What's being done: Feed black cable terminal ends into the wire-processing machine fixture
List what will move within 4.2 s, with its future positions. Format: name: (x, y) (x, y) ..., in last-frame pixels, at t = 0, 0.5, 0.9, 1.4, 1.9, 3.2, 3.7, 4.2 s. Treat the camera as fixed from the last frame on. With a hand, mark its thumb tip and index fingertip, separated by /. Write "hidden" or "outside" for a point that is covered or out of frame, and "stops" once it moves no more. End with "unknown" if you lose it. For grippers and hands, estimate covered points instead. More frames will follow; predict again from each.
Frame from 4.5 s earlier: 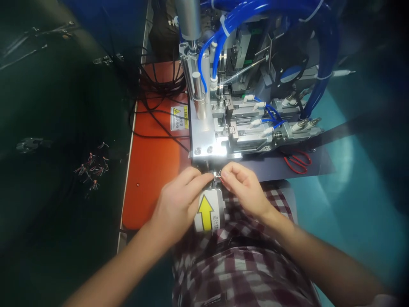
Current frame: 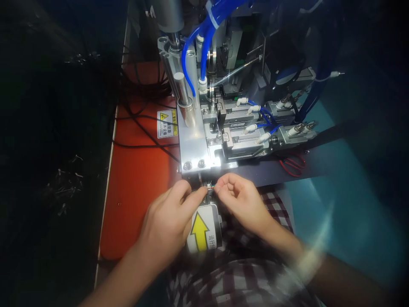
black cable with stripped wire ends: (210, 188) (209, 188) (209, 188) (206, 188) (206, 188) (181, 193) (144, 205) (146, 204)
left hand: (190, 201)/(204, 189) (190, 201)/(203, 190) (190, 200)/(204, 191) (187, 200)/(200, 191) (191, 200)/(201, 192) (161, 220)/(168, 194) (195, 206)/(206, 191) (192, 203)/(206, 191)
right hand: (215, 189)/(220, 194) (211, 181)/(213, 187) (213, 182)/(216, 190) (213, 181)/(219, 196) stops

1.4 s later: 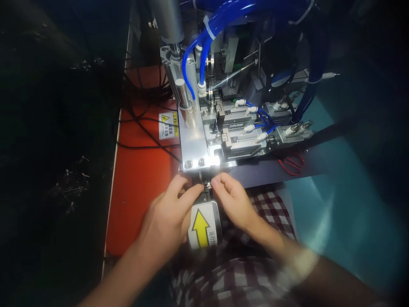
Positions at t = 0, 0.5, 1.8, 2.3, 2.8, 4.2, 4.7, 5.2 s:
black cable with stripped wire ends: (207, 186) (206, 186) (183, 190) (149, 200) (150, 200) (155, 155) (140, 158) (140, 158)
black cable with stripped wire ends: hidden hidden hidden hidden hidden hidden outside (82, 300)
left hand: (189, 197)/(201, 188) (193, 197)/(202, 189) (164, 216)/(171, 192) (196, 202)/(206, 189) (193, 200)/(207, 189) (142, 164)/(153, 155) (51, 258)/(71, 242) outside/(100, 250)
right hand: (213, 179)/(219, 193) (215, 179)/(218, 192) (214, 181)/(219, 191) (213, 182)/(220, 194) (214, 181)/(219, 192) (257, 223)/(255, 233) unknown

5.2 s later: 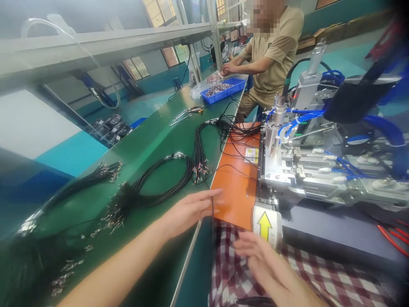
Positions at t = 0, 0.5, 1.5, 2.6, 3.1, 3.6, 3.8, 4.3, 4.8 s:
black cable with stripped wire ends: (213, 207) (230, 215) (273, 201) (273, 205) (274, 204) (278, 212) (274, 205) stops
left hand: (209, 205)/(219, 194) (210, 210)/(205, 206) (271, 203)/(274, 202) (273, 202)/(271, 211) (273, 202)/(273, 210) (277, 210)/(273, 217) (273, 206)/(270, 213) (272, 203)/(269, 210) (272, 204)/(270, 209)
right hand: (248, 249)/(235, 235) (264, 247)/(257, 252) (287, 203)/(283, 209) (277, 209)/(278, 215) (278, 206)/(280, 213) (280, 205)/(281, 211) (281, 204)/(281, 210) (276, 206)/(279, 213) (277, 207)/(279, 213)

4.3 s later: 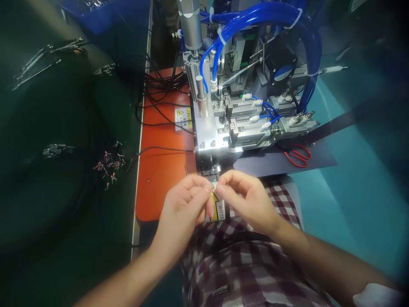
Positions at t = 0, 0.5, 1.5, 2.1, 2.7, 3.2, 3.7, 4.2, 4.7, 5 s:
black cable with stripped wire ends: (214, 186) (213, 187) (218, 180) (218, 169) stops
left hand: (211, 185)/(210, 195) (212, 187)/(211, 195) (218, 182)/(215, 184) (206, 176)/(214, 171) stops
right hand: (216, 187)/(221, 193) (218, 187)/(221, 193) (223, 173)/(230, 182) (221, 163)/(227, 172) (222, 162)/(227, 171) (224, 166)/(225, 173) (223, 166)/(225, 173) (223, 168)/(225, 173) (224, 163)/(225, 172) (221, 164)/(224, 170)

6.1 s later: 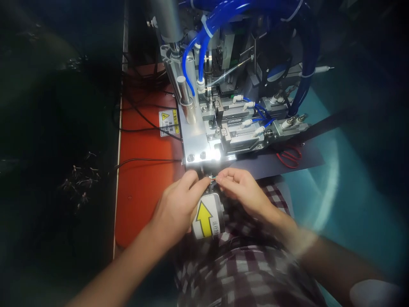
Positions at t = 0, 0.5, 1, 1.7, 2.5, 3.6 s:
black cable with stripped wire ends: (212, 180) (211, 178) (210, 178) (210, 178) (202, 178) (151, 204)
left hand: (198, 188)/(209, 180) (199, 189)/(208, 180) (197, 191)/(206, 182) (195, 188)/(207, 182) (185, 188)/(200, 184) (195, 192)/(209, 182)

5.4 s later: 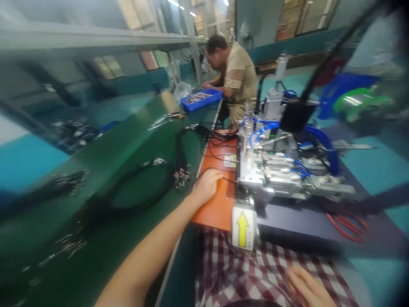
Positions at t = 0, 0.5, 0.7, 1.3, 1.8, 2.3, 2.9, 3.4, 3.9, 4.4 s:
black cable with stripped wire ends: (224, 178) (209, 178) stops
black cable with stripped wire ends: hidden (155, 199) (145, 205) (198, 232) (235, 216) (254, 206) (250, 203) stops
left hand: (224, 182)/(225, 176) (163, 207)/(166, 206) (146, 209)/(145, 214) (188, 220)/(192, 217) (231, 223)/(240, 222) (254, 211)/(258, 206) (250, 207)/(254, 203) (250, 206)/(249, 209) stops

